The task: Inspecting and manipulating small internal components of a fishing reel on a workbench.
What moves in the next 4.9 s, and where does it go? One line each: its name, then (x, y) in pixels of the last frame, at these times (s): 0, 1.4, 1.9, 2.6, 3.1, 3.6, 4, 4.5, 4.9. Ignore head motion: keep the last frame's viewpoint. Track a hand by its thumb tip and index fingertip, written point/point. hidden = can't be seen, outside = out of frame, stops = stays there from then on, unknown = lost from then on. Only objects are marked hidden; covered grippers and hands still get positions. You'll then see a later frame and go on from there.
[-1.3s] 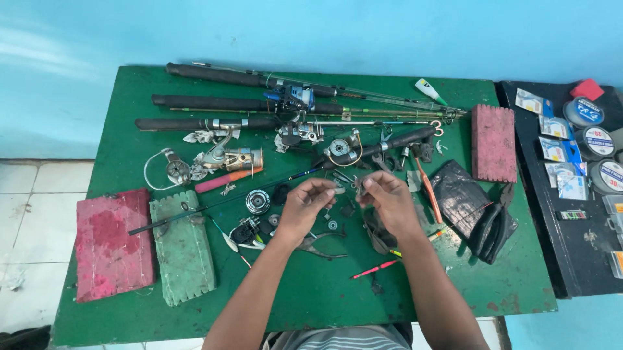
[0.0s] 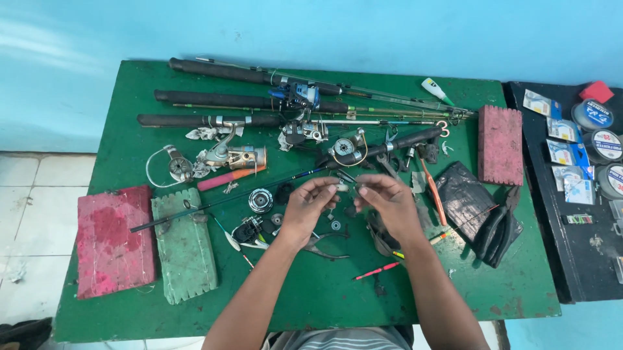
small silver metal reel part: (342, 188) (347, 199) stops
left hand: (333, 189)/(336, 181) (345, 197)/(347, 191) (344, 196)/(347, 191) (347, 197)/(348, 189) (340, 194)/(344, 189) stops
right hand: (361, 190)/(359, 180) (349, 198)/(354, 191) (352, 203)/(357, 199) (356, 193)/(361, 193) (348, 199)/(354, 197) (344, 197)/(348, 193) (347, 199)/(351, 195) stops

